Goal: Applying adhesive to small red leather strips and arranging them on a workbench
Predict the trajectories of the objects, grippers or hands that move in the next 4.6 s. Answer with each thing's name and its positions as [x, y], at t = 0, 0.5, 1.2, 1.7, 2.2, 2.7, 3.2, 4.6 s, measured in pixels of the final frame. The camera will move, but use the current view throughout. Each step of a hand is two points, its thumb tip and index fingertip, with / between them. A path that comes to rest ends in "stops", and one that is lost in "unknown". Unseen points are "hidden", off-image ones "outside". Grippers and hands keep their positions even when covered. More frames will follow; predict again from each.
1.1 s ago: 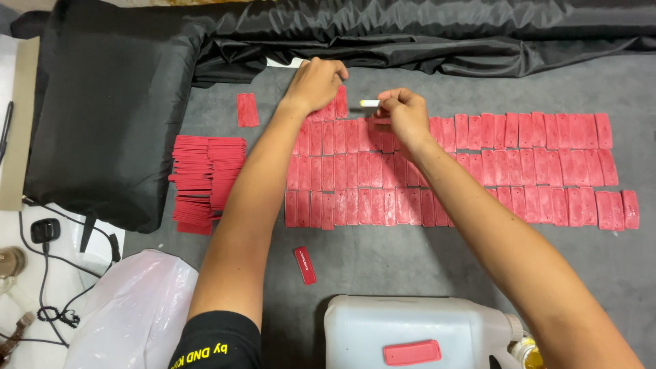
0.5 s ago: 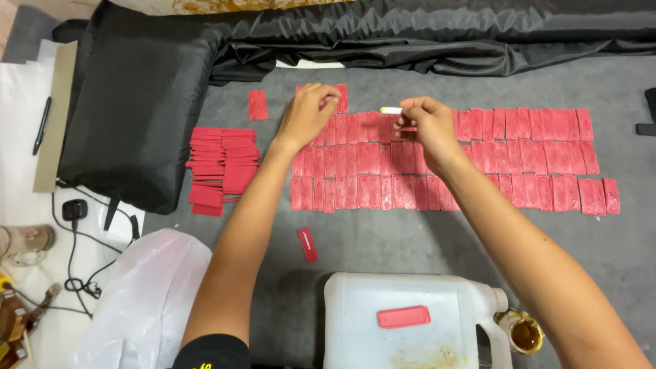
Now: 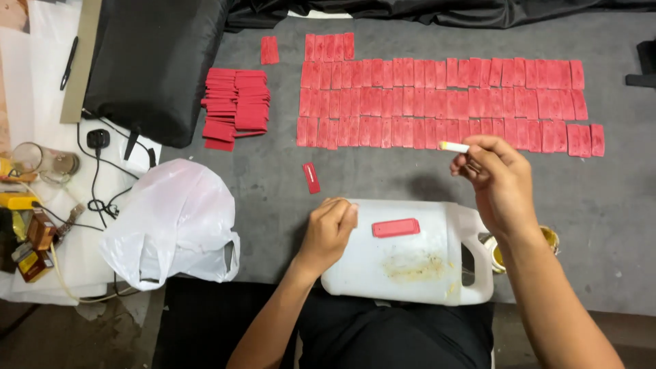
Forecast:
white glue applicator stick: [458, 148] [543, 260] [516, 257] [514, 256] [621, 282] [533, 280] hidden [402, 274]
red leather strip: [396, 228] [393, 226] [416, 265] stops
left hand: [356, 205]/[351, 226] [385, 240]/[384, 224] [408, 273]/[405, 262] [410, 274]/[404, 258] [399, 269]/[401, 261] [397, 268]/[400, 261] [398, 274]/[399, 266] [374, 259]/[389, 254]
right hand: [474, 148]/[468, 141] [558, 268]/[553, 261] [514, 257]/[519, 253] [528, 254]/[527, 259] [632, 290]/[635, 284] [546, 282]/[541, 278] unknown

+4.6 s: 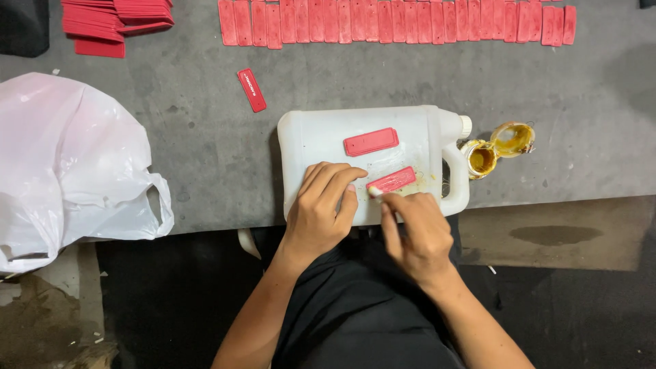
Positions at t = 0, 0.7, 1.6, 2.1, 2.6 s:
white glue applicator stick: [380, 195] [394, 185] [382, 193] [386, 188] [404, 193]
right hand: [388, 198]/[385, 195] [396, 190]/[392, 187] [393, 199]/[388, 197] [395, 197]/[389, 195] [409, 201]/[404, 199]

